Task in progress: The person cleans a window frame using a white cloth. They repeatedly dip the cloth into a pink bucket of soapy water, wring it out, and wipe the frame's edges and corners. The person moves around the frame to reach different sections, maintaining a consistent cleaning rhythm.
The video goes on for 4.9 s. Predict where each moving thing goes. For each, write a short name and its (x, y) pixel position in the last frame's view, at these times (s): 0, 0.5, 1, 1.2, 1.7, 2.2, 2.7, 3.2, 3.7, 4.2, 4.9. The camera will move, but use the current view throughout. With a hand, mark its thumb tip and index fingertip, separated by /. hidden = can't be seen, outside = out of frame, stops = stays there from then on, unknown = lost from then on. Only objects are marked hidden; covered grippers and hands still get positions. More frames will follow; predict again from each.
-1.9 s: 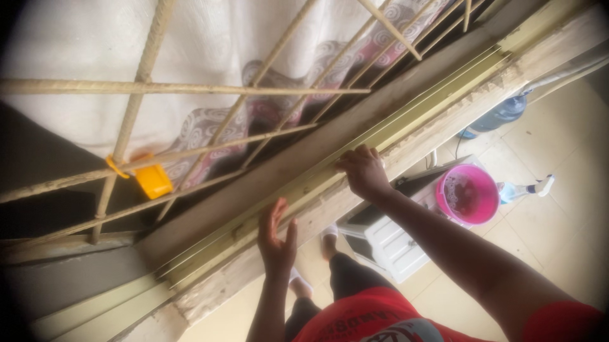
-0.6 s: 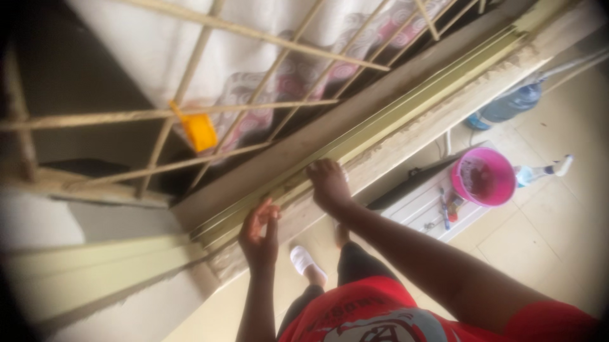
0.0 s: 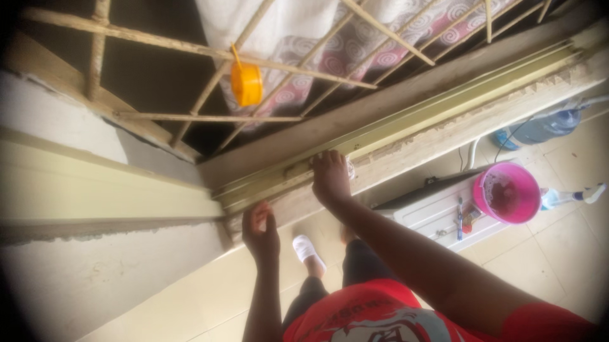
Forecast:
white cleaning cloth: (349, 170) (270, 193) (251, 192) (281, 192) (352, 200) (384, 161) (385, 148) (315, 177) (340, 163) (306, 174) (338, 164)
left hand: (267, 211)/(266, 205) (240, 219)/(241, 213) (245, 223)/(247, 221) (252, 219)/(252, 215) (337, 208)/(331, 204) (371, 170)/(372, 167) (375, 157)/(373, 157) (301, 174)/(298, 173) (324, 172)/(323, 171) (298, 168)/(296, 171) (323, 178)/(322, 179)
right hand: (325, 169)/(315, 164) (241, 211)/(240, 206) (257, 191)/(253, 184) (280, 183)/(267, 176) (356, 192)/(352, 187) (397, 155)/(398, 155) (410, 151)/(390, 130) (328, 173)/(315, 162) (367, 160)/(348, 153) (332, 180)/(312, 167) (363, 159)/(353, 155)

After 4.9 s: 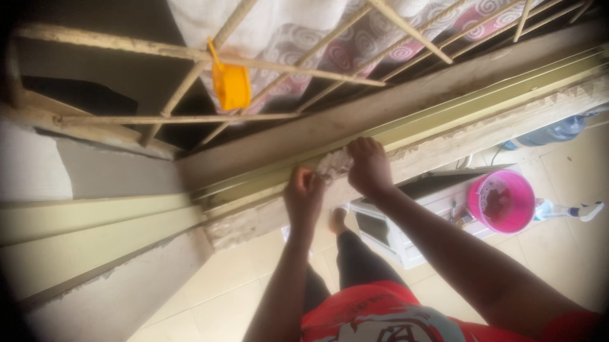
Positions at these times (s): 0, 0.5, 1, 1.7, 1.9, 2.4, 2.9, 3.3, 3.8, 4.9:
white cleaning cloth: (335, 164) (263, 185) (246, 192) (263, 204) (245, 209) (250, 212) (219, 222) (230, 207) (237, 211) (227, 214)
left hand: (317, 179)/(316, 179) (252, 186)/(249, 188) (238, 197)/(236, 198) (250, 222)/(247, 223) (234, 223)/(231, 225) (249, 231)/(243, 229) (221, 233)/(221, 232) (240, 224)/(237, 223) (254, 234)/(246, 234) (252, 235)/(248, 234)
right hand: (362, 162)/(352, 156) (289, 186)/(276, 179) (257, 186)/(252, 183) (291, 190)/(273, 181) (268, 189)/(254, 182) (279, 194)/(256, 190) (240, 229)/(227, 207) (237, 199)/(228, 194) (252, 191)/(230, 188) (219, 206)/(209, 184)

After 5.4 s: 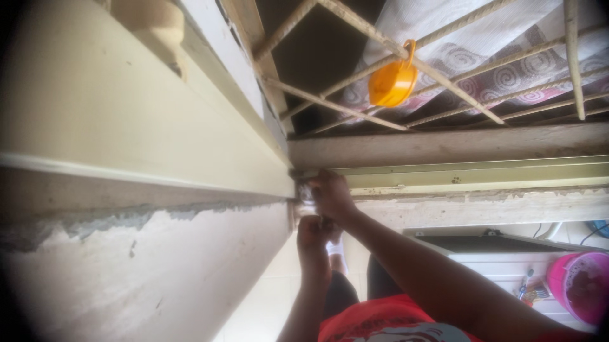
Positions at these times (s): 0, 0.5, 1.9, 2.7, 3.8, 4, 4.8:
white cleaning cloth: (307, 198) (362, 218) (535, 261) (519, 266) (544, 278) (536, 267) (536, 278)
left hand: (330, 229)/(324, 223) (377, 246)/(372, 236) (527, 268)/(528, 265) (510, 257)/(500, 252) (560, 281)/(535, 268) (537, 282)/(520, 275) (533, 268)/(545, 254)
right hand: (316, 183)/(303, 183) (369, 209)/(356, 200) (543, 273)/(540, 265) (537, 273)/(538, 273) (551, 265)/(544, 251) (558, 258)/(546, 250) (564, 254)/(553, 261)

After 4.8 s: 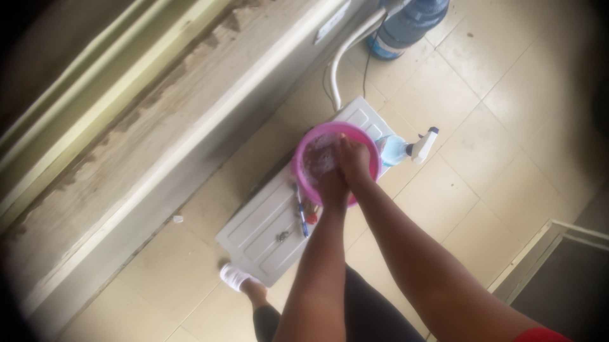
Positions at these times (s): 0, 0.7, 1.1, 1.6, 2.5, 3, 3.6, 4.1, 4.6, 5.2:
white cleaning cloth: (281, 220) (194, 306) outside outside outside outside outside outside outside outside
left hand: (335, 169)/(338, 145) (142, 324)/(155, 304) outside outside outside outside outside outside outside outside
right hand: (344, 137)/(338, 154) (196, 307)/(207, 269) outside outside outside outside outside outside outside outside

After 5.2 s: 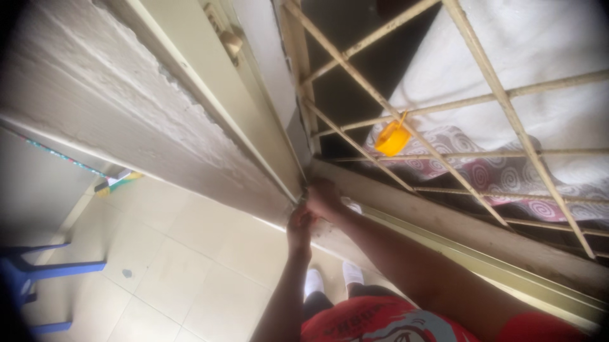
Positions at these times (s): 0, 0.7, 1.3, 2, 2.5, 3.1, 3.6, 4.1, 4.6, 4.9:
white cleaning cloth: (350, 206) (340, 206) (330, 206) (331, 204) (332, 203) (335, 208) (326, 208) (341, 211) (327, 209) (319, 205)
right hand: (310, 202)/(313, 193) (319, 187)/(310, 185) (320, 187)/(308, 187) (317, 186)/(310, 182) (314, 179)/(313, 176) (315, 187)/(312, 181) (309, 185)/(307, 183) (314, 185)/(302, 185) (306, 187)/(301, 184) (313, 192)/(310, 188)

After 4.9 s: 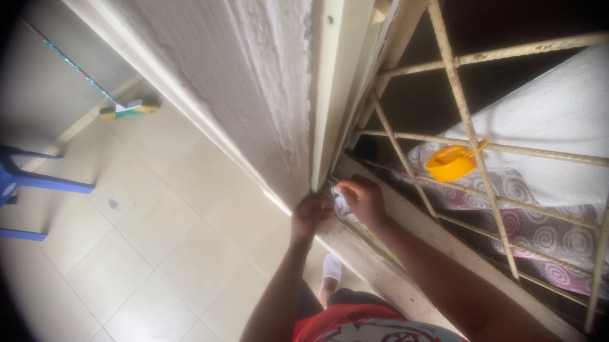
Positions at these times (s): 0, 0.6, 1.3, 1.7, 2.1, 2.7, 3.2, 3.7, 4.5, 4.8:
white cleaning cloth: (343, 204) (336, 199) (375, 216) (378, 222) (365, 220) (357, 218) (332, 206) (315, 197) (315, 195) (320, 197)
left hand: (320, 207)/(323, 204) (328, 208)/(327, 200) (326, 207)/(328, 202) (329, 208)/(332, 202) (318, 206)/(319, 201) (327, 215)/(326, 198) (315, 206)/(318, 203) (307, 205)/(311, 199) stops
right hand: (341, 189)/(339, 184) (339, 193)/(337, 191) (332, 193)/(335, 175) (336, 204)/(337, 190) (324, 195)/(325, 188) (324, 218)/(327, 214) (355, 209)/(357, 204) (329, 194)/(335, 186) (320, 191)/(325, 191) (332, 185)/(335, 185)

